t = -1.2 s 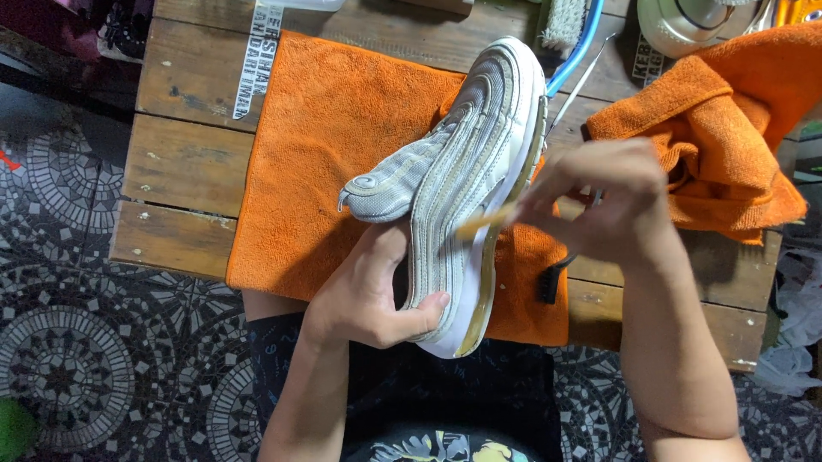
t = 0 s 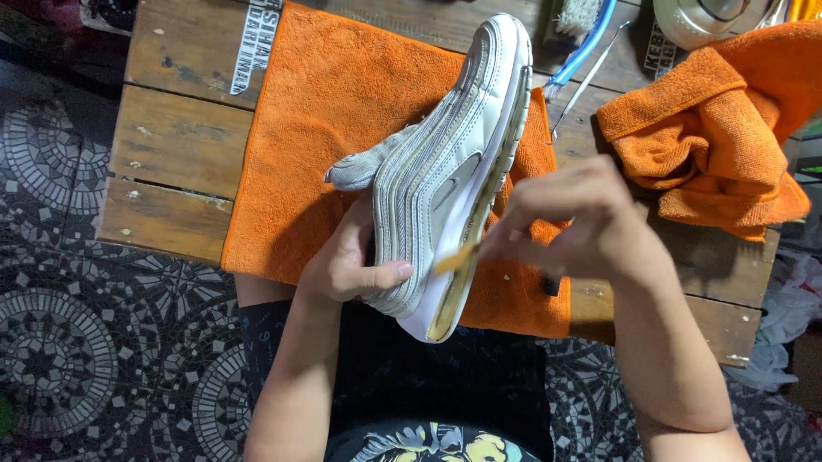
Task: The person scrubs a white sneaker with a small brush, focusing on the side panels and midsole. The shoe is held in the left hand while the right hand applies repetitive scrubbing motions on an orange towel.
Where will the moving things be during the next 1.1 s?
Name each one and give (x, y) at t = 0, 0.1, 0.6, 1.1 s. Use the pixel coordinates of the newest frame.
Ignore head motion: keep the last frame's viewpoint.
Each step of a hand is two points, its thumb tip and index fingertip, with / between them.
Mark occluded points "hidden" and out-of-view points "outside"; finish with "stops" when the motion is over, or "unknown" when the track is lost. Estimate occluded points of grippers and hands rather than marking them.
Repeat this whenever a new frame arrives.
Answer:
small wooden brush: (478, 248) (480, 263) (485, 215) (491, 239)
left hand: (404, 271)/(405, 192) (405, 273)/(408, 193) (404, 268)/(416, 183) (381, 244)/(433, 173)
right hand: (486, 248)/(507, 258) (476, 280)/(502, 269) (476, 220)/(520, 224) (447, 268)/(488, 254)

